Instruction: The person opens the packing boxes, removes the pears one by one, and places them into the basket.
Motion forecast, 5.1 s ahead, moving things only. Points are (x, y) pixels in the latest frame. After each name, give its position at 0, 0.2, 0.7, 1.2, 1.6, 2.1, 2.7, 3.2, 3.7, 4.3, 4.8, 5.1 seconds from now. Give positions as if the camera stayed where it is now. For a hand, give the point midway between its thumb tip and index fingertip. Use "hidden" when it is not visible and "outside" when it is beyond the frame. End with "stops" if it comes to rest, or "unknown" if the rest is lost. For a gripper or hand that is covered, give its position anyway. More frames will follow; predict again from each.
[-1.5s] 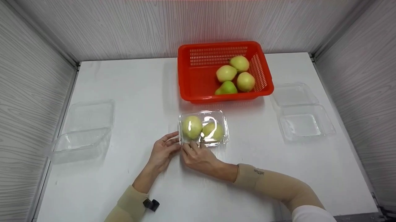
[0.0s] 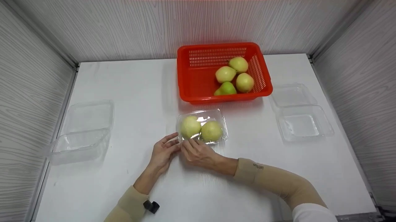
left hand: (177, 136) (177, 136) (177, 136) (176, 136) (175, 136) (175, 136) (175, 135) (174, 135) (179, 144) (193, 147) (206, 144) (211, 143)
right hand: (183, 142) (182, 141) (186, 142) (195, 141) (201, 139) (209, 139) (216, 138) (219, 138) stops

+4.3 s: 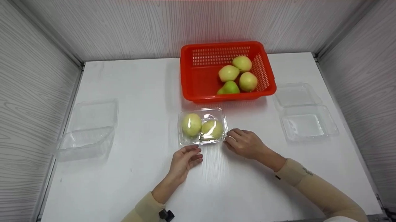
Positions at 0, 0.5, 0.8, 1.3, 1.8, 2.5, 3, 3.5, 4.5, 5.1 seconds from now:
left hand: (195, 146) (209, 143) (214, 142) (214, 140) (214, 140) (212, 140) (212, 141) (212, 140) (204, 139) (186, 139)
right hand: (222, 136) (223, 136) (223, 136) (223, 136) (223, 135) (223, 134) (222, 135) (222, 135) (224, 127) (225, 123)

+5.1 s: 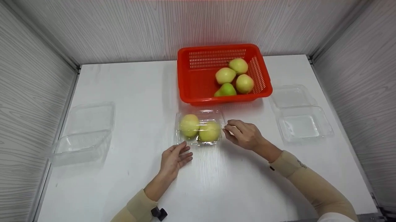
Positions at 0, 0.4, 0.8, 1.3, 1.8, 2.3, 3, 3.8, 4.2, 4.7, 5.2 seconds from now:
clear plastic clamshell box: (200, 128) (200, 127) (199, 127) (200, 127) (198, 127) (193, 126) (190, 124) stops
yellow pear: (210, 131) (210, 131) (210, 131) (210, 131) (208, 132) (203, 135) (200, 139) stops
yellow pear: (189, 125) (189, 125) (189, 125) (189, 125) (188, 127) (183, 130) (182, 133) stops
left hand: (183, 141) (175, 137) (173, 133) (175, 130) (175, 131) (169, 134) (166, 137) stops
right hand: (222, 124) (223, 121) (222, 118) (222, 115) (220, 111) (212, 107) (207, 94) (206, 92) (207, 104) (202, 123) (197, 132)

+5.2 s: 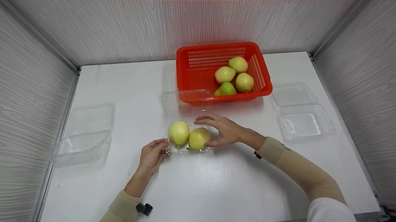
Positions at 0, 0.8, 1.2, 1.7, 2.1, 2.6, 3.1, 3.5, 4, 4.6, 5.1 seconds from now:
yellow pear: (200, 139) (199, 139) (198, 140) (199, 136) (204, 130) (216, 117) (223, 97) (222, 78) (216, 77) (207, 86) (205, 91)
right hand: (196, 132) (193, 137) (194, 138) (194, 135) (200, 129) (212, 117) (220, 95) (218, 76) (210, 74) (201, 83) (201, 84)

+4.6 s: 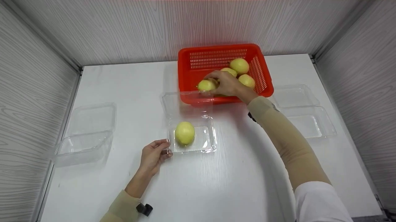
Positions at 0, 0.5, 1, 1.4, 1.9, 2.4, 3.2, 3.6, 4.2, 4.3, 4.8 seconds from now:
right hand: (202, 84) (202, 86) (205, 79) (206, 79) (208, 85) (205, 99) (192, 126) (188, 129) (183, 134) (182, 135) (179, 138)

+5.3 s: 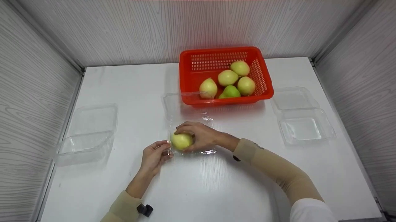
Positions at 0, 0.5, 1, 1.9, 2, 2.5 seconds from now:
yellow pear: (182, 141) (182, 140) (184, 140) (196, 125) (197, 121) (201, 100)
right hand: (177, 140) (177, 140) (178, 140) (191, 125) (193, 123) (198, 101)

